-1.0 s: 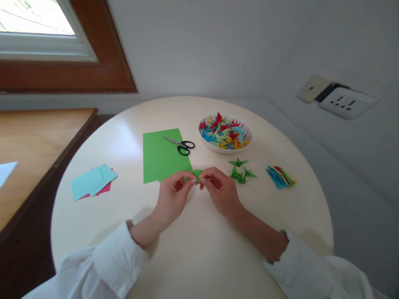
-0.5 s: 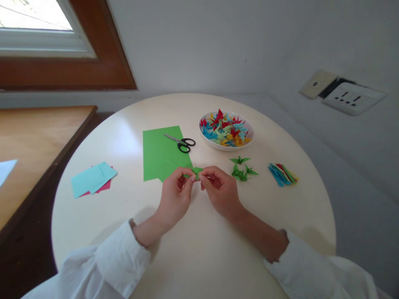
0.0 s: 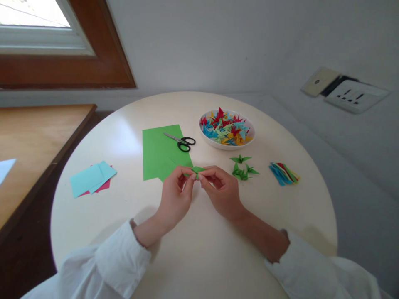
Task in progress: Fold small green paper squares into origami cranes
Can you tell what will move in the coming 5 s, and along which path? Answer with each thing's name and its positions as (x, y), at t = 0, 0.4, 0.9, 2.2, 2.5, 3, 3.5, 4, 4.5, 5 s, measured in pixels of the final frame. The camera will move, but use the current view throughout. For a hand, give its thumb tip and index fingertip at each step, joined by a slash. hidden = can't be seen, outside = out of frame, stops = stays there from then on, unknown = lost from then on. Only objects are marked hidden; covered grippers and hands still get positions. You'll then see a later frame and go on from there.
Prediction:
left hand: (195, 175)/(195, 177) (197, 175)/(196, 177) (198, 175)/(196, 176) (200, 175)/(187, 168) (201, 175)/(188, 166) (197, 173)/(190, 165) (196, 171)/(188, 181) (196, 173)/(191, 169) (198, 174)/(190, 169) (201, 176)/(193, 174)
right hand: (200, 177)/(198, 178) (200, 176)/(204, 179) (201, 174)/(203, 173) (200, 174)/(208, 173) (201, 174)/(209, 172) (206, 168)/(211, 164) (197, 175)/(205, 174) (203, 174)/(200, 167) (197, 180)/(195, 175) (196, 179)/(198, 181)

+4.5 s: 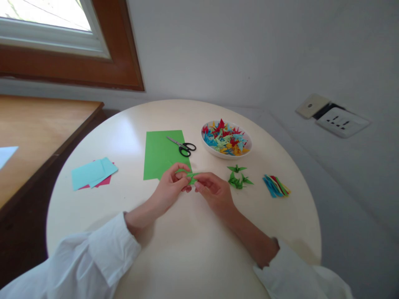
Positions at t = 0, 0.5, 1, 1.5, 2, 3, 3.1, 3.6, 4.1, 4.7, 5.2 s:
small folded green paper: (192, 179) (193, 179) (196, 176) (197, 176) (196, 177) (195, 177) (195, 177) (196, 177) (197, 178) (198, 184) (200, 183)
left hand: (197, 177)/(190, 173) (200, 179)/(192, 177) (202, 184)/(197, 180) (199, 182)/(197, 183) (198, 182)/(195, 184) (196, 183)/(190, 185) (197, 181)/(190, 184) (196, 177)/(193, 186) (193, 178)/(191, 188) (199, 183)/(193, 194) (206, 182)/(197, 193)
right hand: (195, 183)/(193, 179) (195, 182)/(196, 184) (198, 179)/(199, 181) (198, 179)/(199, 180) (199, 179)/(199, 180) (198, 181)/(198, 181) (198, 181)/(198, 181) (197, 181)/(196, 182) (196, 181)/(208, 181) (197, 177)/(202, 192) (201, 175)/(202, 194)

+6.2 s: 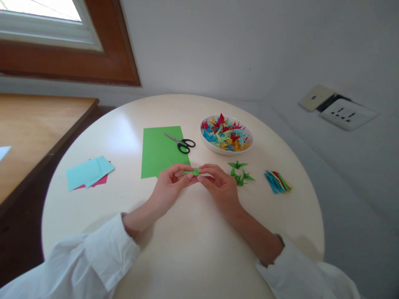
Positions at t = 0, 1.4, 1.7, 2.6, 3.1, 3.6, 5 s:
left hand: (198, 174)/(194, 171) (198, 176)/(192, 177) (198, 176)/(192, 178) (199, 175)/(185, 177) (195, 176)/(181, 166) (192, 173)/(183, 165) (199, 175)/(196, 175)
right hand: (199, 178)/(198, 174) (198, 177)/(197, 177) (197, 177)/(197, 177) (196, 176)/(204, 176) (199, 177)/(198, 168) (190, 185)/(196, 181) (195, 181)/(192, 181)

